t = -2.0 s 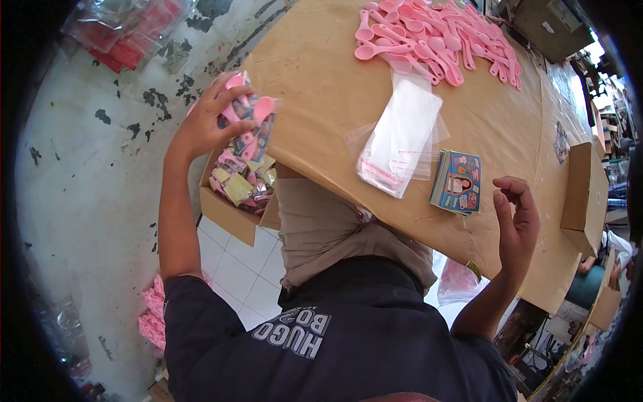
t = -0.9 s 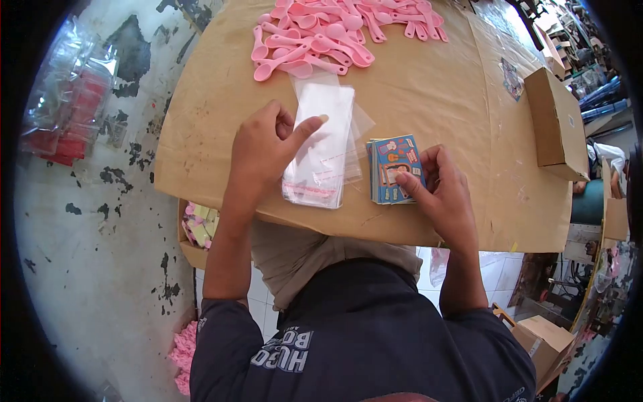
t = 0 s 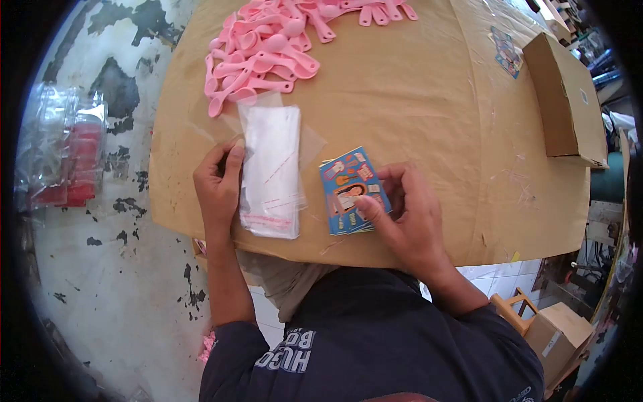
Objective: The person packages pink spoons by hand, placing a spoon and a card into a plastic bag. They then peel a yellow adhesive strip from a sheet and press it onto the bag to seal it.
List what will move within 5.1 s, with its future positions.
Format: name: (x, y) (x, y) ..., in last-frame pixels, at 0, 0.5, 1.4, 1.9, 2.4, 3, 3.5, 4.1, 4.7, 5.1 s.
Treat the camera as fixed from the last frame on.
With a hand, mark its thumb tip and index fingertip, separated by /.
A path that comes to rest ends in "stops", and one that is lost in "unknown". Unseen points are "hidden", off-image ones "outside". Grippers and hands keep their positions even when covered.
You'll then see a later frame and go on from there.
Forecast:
clear plastic bag: (241, 146) (221, 142) (198, 147) (192, 180) (221, 173) (255, 176) (290, 180) (270, 209) (281, 215) (225, 207)
blue printed card: (354, 188) (354, 191) (364, 184) (304, 208) (315, 202) (304, 202) (292, 186) (261, 216) (257, 211) (214, 203)
left hand: (238, 145)/(241, 143) (229, 143)/(236, 142) (213, 152)/(213, 142) (207, 196)/(209, 170) (233, 195)/(235, 170) (244, 197)/(249, 165) (278, 207)/(282, 179) (222, 219)/(196, 150) (220, 210)/(231, 159) (170, 183)/(180, 162)
right hand: (360, 196)/(383, 179) (359, 199)/(385, 179) (378, 184)/(383, 187) (309, 226)/(309, 205) (319, 225)/(320, 209) (307, 220)/(309, 204) (318, 212)/(334, 191) (282, 227)/(287, 204) (281, 222)/(313, 222) (297, 257)/(299, 255)

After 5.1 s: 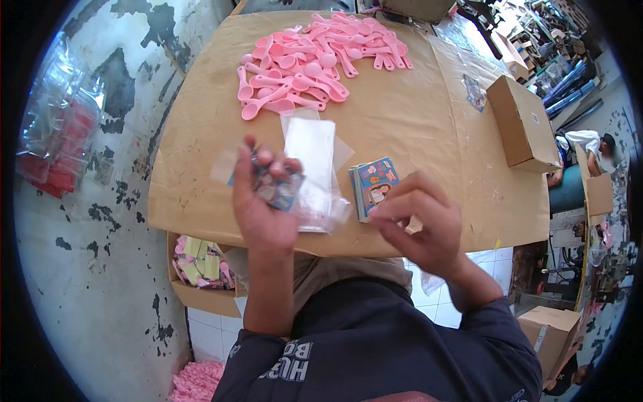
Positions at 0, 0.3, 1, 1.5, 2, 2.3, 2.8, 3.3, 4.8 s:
clear plastic bag: (281, 188) (260, 200) (231, 194) (281, 187) (321, 198) (321, 208) (315, 204) (342, 228) (359, 214)
blue printed card: (268, 185) (253, 197) (223, 193) (266, 182) (314, 195) (311, 200) (301, 197) (326, 207) (357, 227)
pink plastic spoon: hidden hidden (361, 108) (309, 194) (307, 181) (306, 185) (296, 180) (313, 189) hidden
left hand: (235, 152)/(250, 135) (219, 170)/(233, 152) (188, 179)/(200, 158) (223, 163)/(250, 137) (286, 163)/(318, 142) (288, 166)/(311, 145) (281, 160)/(301, 142) (297, 168)/(338, 149) (367, 211)/(351, 165)
right hand: (377, 211)/(383, 205) (365, 111)/(368, 100) (385, 128)/(382, 121) (355, 218)/(347, 199) (343, 219)/(363, 194) (345, 226)/(363, 180) (358, 245)/(356, 227) (362, 218)/(342, 210) (381, 178)/(381, 161)

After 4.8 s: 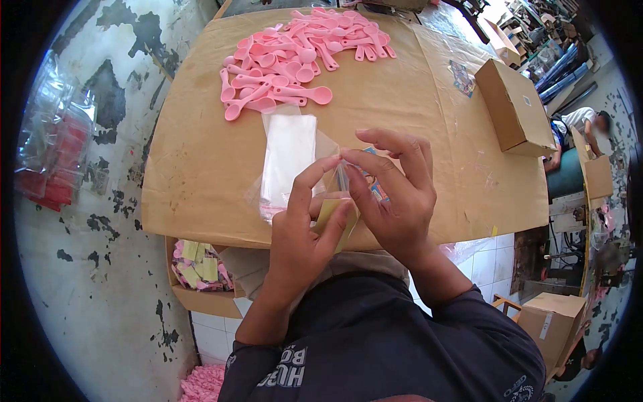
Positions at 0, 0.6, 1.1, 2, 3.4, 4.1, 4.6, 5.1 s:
clear plastic bag: (337, 206) (350, 211) (328, 205) (341, 209) (223, 165) (206, 156) stops
blue printed card: (336, 219) (349, 221) (328, 209) (341, 209) (225, 167) (207, 159) stops
pink plastic spoon: hidden (351, 203) (336, 182) (341, 201) (221, 160) (205, 152) stops
clear plastic bag: hidden hidden hidden hidden (290, 168) (291, 166) (269, 147) (216, 153)
blue printed card: (372, 179) (372, 179) (372, 179) (372, 179) (372, 179) (377, 162) (375, 172) (382, 155)
left hand: (346, 203)/(326, 156) (357, 210)/(345, 166) (331, 185)/(327, 172) (309, 194)/(312, 184) (211, 183)/(220, 165) (284, 158)/(266, 161) (268, 154)/(262, 159) (234, 160)/(240, 149)
right hand: (357, 167)/(354, 149) (386, 154)/(390, 142) (391, 174)/(382, 160) (370, 181)/(361, 179) (379, 172)/(395, 162) (384, 167)/(400, 169) (382, 177)/(395, 175) (389, 161)/(394, 164)

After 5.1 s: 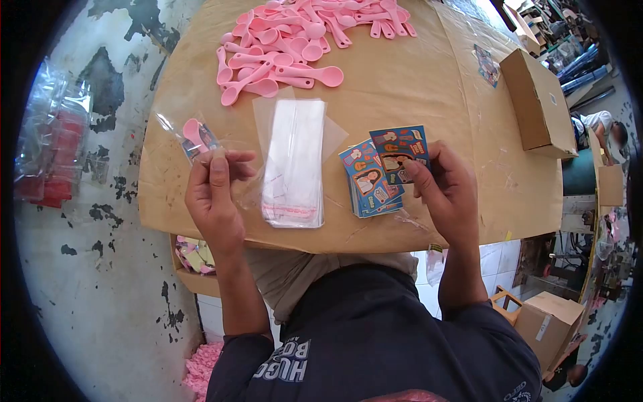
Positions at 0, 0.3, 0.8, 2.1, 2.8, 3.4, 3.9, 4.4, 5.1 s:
clear plastic bag: (206, 151) (238, 137) (273, 150) (299, 152) (304, 191) (338, 206) (269, 199) (223, 217) (212, 214)
blue printed card: (400, 154) (387, 171) (381, 199) (314, 199) (286, 245) (309, 268) (242, 223) (196, 229) (197, 220)
pink plastic spoon: (318, 73) (318, 73) (318, 73) (318, 73) (318, 73) (318, 73) (318, 73) (318, 73) (311, 56)
left hand: (227, 158)/(233, 144) (253, 157)/(258, 148) (286, 176)/(287, 167) (310, 172)/(307, 148) (272, 181)/(245, 111) (318, 187)/(314, 120) (245, 164)/(254, 134) (185, 192)/(193, 166) (185, 192)/(192, 167)
right hand: (408, 162)/(413, 165) (407, 171)/(406, 163) (403, 182)/(400, 173) (360, 191)/(363, 172) (332, 200)/(331, 190) (345, 205)/(369, 206) (336, 245)/(336, 234) (378, 75)/(381, 60) (310, 66)/(301, 48)

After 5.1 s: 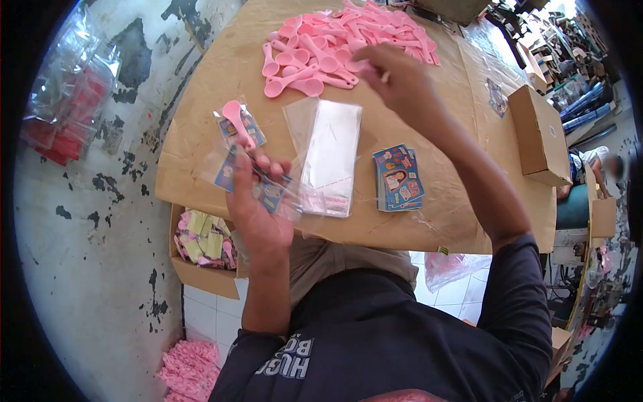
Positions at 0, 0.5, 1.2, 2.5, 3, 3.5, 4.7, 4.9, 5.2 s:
clear plastic bag: (256, 184) (266, 158) (281, 164) (370, 196) (413, 191) (401, 201) (401, 202) (406, 202) (406, 207)
blue printed card: (252, 180) (250, 155) (269, 162) (368, 185) (410, 202) (398, 212) (397, 214) (400, 216) (400, 219)
pink plastic spoon: (360, 66) (388, 186) (358, 185) (354, 165) (408, 179) (399, 183) (399, 189) (399, 193) (399, 199)
left hand: (237, 156)/(245, 137) (216, 140)/(226, 114) (229, 153)/(239, 114) (352, 145)/(387, 133) (382, 171)/(389, 135) (403, 183)/(394, 141) (403, 192)/(394, 145) (408, 195)/(401, 146) (404, 202)/(404, 154)
right hand: (363, 74)/(359, 57) (439, 176)/(445, 171) (420, 188)/(423, 180) (386, 210)/(373, 200) (409, 201)/(437, 144) (429, 172)/(454, 148) (471, 156)/(484, 141) (435, 165)/(444, 150) (434, 165)/(441, 152)

